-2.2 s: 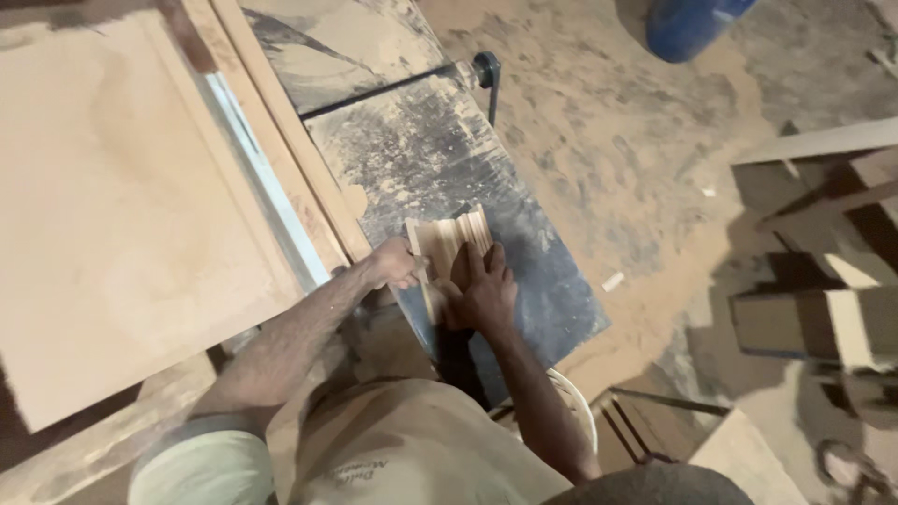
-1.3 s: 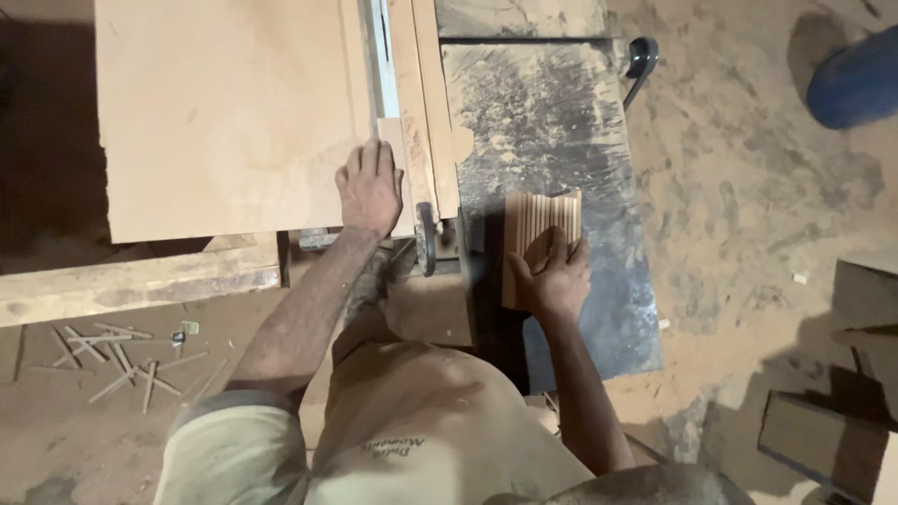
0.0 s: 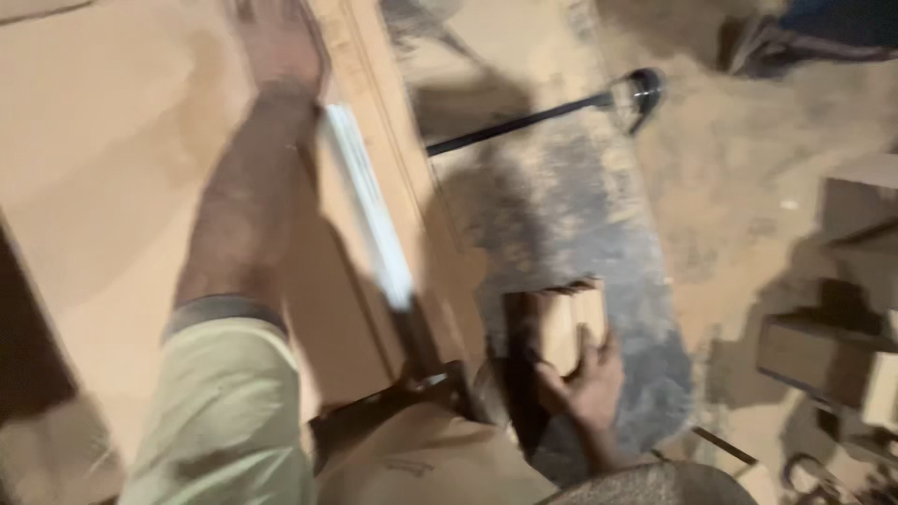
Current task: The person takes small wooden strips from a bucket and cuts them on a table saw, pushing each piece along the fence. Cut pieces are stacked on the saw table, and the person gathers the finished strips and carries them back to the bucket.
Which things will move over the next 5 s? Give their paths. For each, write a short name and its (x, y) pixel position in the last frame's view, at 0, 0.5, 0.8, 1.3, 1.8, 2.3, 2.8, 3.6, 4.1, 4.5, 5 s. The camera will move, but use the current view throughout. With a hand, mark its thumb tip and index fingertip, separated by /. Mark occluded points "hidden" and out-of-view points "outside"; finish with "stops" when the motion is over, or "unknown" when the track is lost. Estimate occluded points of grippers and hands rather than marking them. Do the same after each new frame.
bundle of wooden strips: (568, 330) (561, 312) (557, 312) (560, 298) (569, 317) (572, 325) (556, 305) (560, 317) (566, 333) (568, 341) (560, 321)
tan wooden strip: hidden hidden (515, 309) (416, 321) (406, 295) (357, 148) (354, 102) (326, 88) hidden hidden hidden
tan wooden strip: hidden hidden hidden hidden hidden hidden hidden (375, 303) (404, 286) (381, 225) (320, 62)
left hand: (301, 21)/outside (543, 320)/(509, 324) (492, 258)/(488, 250) (395, 272)/(384, 249) (392, 273)/(382, 239) (348, 154)/(331, 119) (365, 65)/(351, 54) (367, 279)/(364, 255) (400, 284)/(391, 253) (376, 231)/(367, 196) (310, 51)/(301, 16)
right hand: (539, 363)/(585, 324) (533, 346)/(581, 307) (531, 329)/(574, 293) (534, 315)/(576, 277) (540, 338)/(579, 300) (544, 351)/(586, 312) (535, 328)/(582, 295) (535, 335)/(567, 307) (542, 354)/(576, 314) (546, 368)/(579, 326) (538, 342)/(578, 308)

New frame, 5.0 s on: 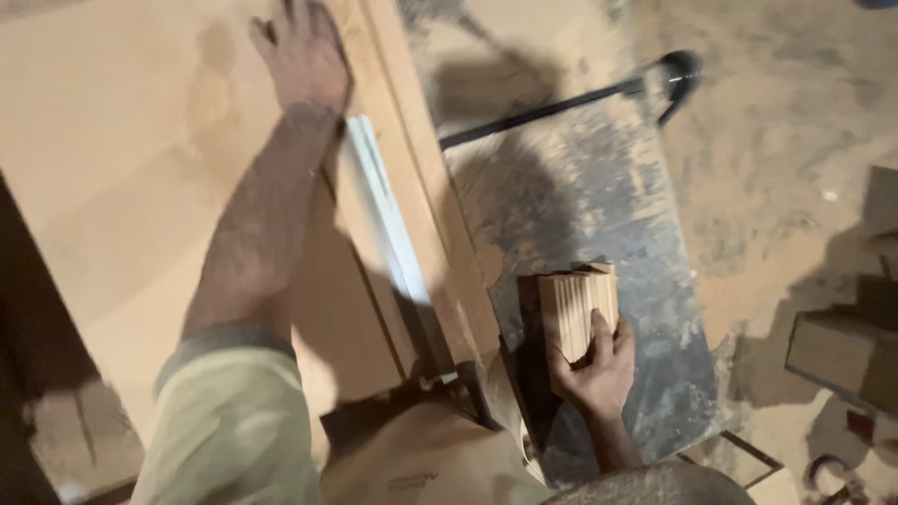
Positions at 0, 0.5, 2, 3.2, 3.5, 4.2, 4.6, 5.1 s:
tan wooden strip: (334, 49) (321, 18) hidden hidden hidden hidden hidden hidden
tan wooden strip: hidden hidden (403, 253) (319, 46) (319, 46) hidden hidden hidden
pale wooden strip: hidden hidden hidden hidden (515, 273) (421, 297) (394, 227) (343, 89)
left hand: (323, 37)/(314, 0) (546, 275)/(535, 264) (393, 239)/(382, 202) (557, 310)/(550, 294) (499, 254)/(493, 236) (419, 283)/(403, 254) (385, 226)/(374, 188) (333, 73)/(313, 36)
right hand: (554, 343)/(597, 310) (550, 332)/(597, 297) (558, 358)/(592, 320) (550, 347)/(587, 309) (551, 339)/(579, 308) (554, 356)/(587, 324) (561, 373)/(590, 334) (553, 365)/(591, 329)

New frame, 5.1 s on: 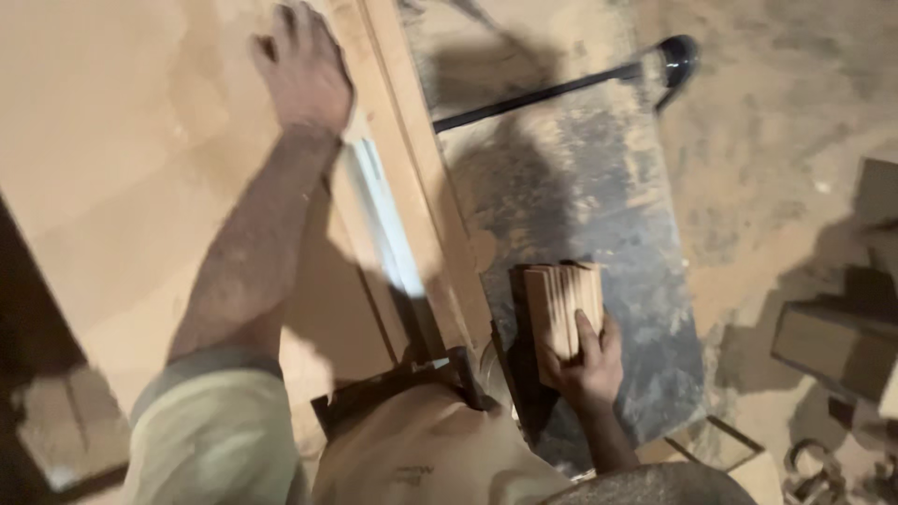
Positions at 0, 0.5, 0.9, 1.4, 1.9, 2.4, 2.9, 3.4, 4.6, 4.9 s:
pale wooden strip: (338, 70) (309, 12) (309, 12) (309, 12) hidden hidden hidden hidden hidden hidden
reddish-brown wooden strip: hidden hidden hidden (382, 247) (403, 264) (360, 161) (295, 5) (311, 6) hidden hidden
pale wooden strip: hidden hidden hidden hidden hidden hidden hidden (548, 301) (404, 267) (373, 188)
left hand: (328, 53)/(309, 15) (523, 250)/(524, 244) (556, 282)/(540, 264) (362, 248)/(335, 214) (401, 257)/(386, 229) (351, 150)/(337, 112) outside (550, 272)/(525, 255) (396, 253)/(384, 216) (367, 178)/(353, 139)
right hand: (544, 348)/(581, 312) (538, 331)/(573, 298) (554, 350)/(586, 319) (547, 369)/(576, 347) (549, 358)/(573, 340) (553, 378)/(577, 359) (540, 375)/(571, 354) (543, 356)/(571, 338) (548, 353)/(572, 339) (552, 366)/(573, 349)

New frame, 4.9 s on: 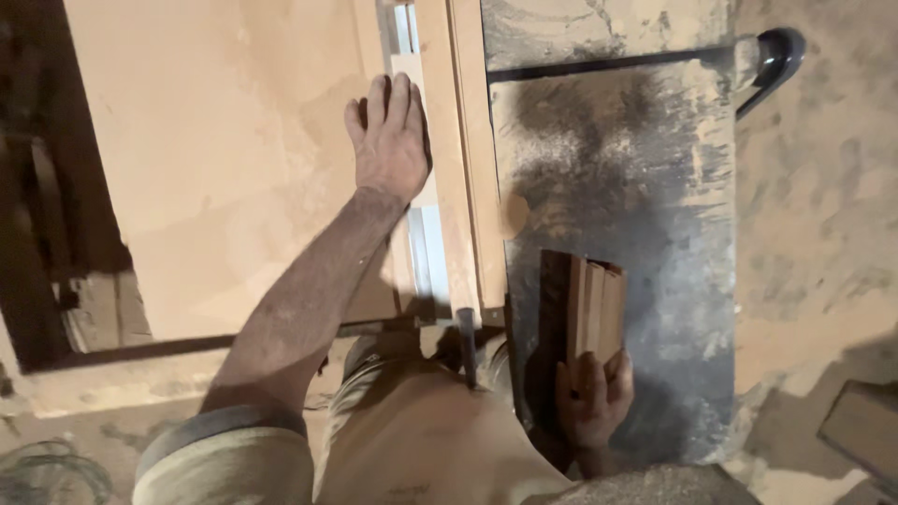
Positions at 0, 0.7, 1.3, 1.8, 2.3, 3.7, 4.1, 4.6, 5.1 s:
bundle of wooden strips: (595, 320) (577, 325) (590, 313) (597, 308) (602, 312) (592, 315) (592, 320) (589, 316) (592, 326)
pale wooden strip: (415, 130) outside outside outside hidden hidden hidden hidden hidden
tan wooden strip: hidden hidden (543, 254) (412, 245) (432, 237) outside outside hidden hidden
tan wooden strip: hidden hidden hidden hidden hidden hidden (555, 275) (431, 262) (421, 188)
left hand: (414, 126)/(408, 83) outside (542, 222)/(542, 212) (400, 217)/(383, 179) (433, 226)/(429, 197) (599, 263)/(579, 204) (534, 220)/(530, 182) (435, 222)/(422, 200) (417, 180)/(415, 138)
right hand: (563, 367)/(590, 354) (551, 369)/(586, 358) (548, 357)/(588, 336) (571, 345)/(588, 332) (570, 355)/(587, 342) (569, 353)/(589, 343) (570, 355)/(588, 347) (565, 352)/(584, 337) (568, 367)/(590, 356)

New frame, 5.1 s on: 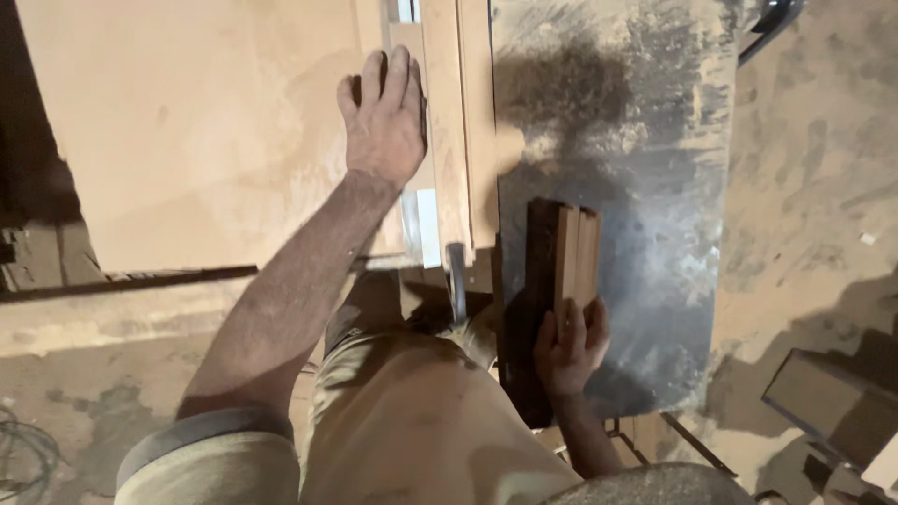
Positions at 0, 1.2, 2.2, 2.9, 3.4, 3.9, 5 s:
tan wooden strip: (414, 107) outside hidden hidden hidden hidden hidden
pale wooden strip: hidden hidden (424, 204) outside outside outside hidden
left hand: (405, 109)/(405, 63) (576, 236)/(562, 224) (428, 165)/(415, 128) outside outside (559, 281)/(553, 199) (430, 169)/(424, 139)
right hand: (551, 312)/(573, 300) (539, 301)/(574, 285) (553, 296)/(573, 276) (552, 324)/(567, 307) (553, 319)/(584, 307) (529, 327)/(578, 307) (555, 324)/(575, 307)

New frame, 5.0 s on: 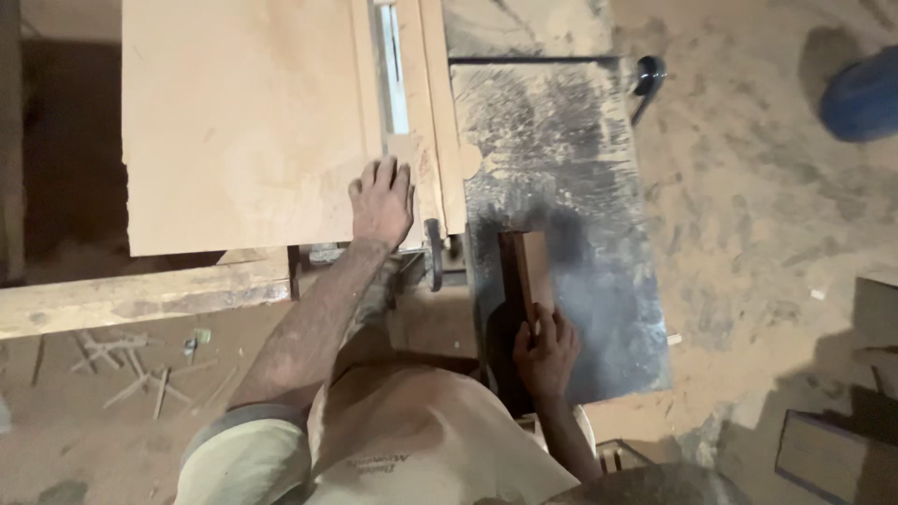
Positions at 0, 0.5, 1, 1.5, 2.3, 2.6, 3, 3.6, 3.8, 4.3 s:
bundle of wooden strips: (533, 283) (534, 311) (529, 314) (512, 221) (532, 281) (533, 288) (534, 318) (535, 303) (519, 268) (529, 287)
tan wooden strip: (406, 191) (393, 90) outside outside hidden hidden hidden hidden hidden hidden
tan wooden strip: hidden hidden hidden hidden (403, 186) (398, 160) (390, 92) outside outside outside
left hand: (408, 190)/(403, 167) (392, 104)/(389, 80) outside (500, 248)/(499, 197) (408, 187)/(404, 162) (399, 159)/(398, 130) (384, 78)/(386, 48) (412, 3)/outside (480, 194)/(495, 182) (402, 188)/(391, 169)
right hand: (526, 325)/(540, 305) (527, 351)/(540, 332) (524, 352)/(537, 332) (503, 285)/(514, 261) (522, 320)/(535, 301) (521, 331)/(535, 310) (525, 355)/(539, 335) (524, 333)/(533, 321) (508, 309)/(517, 286) (520, 332)/(532, 314)

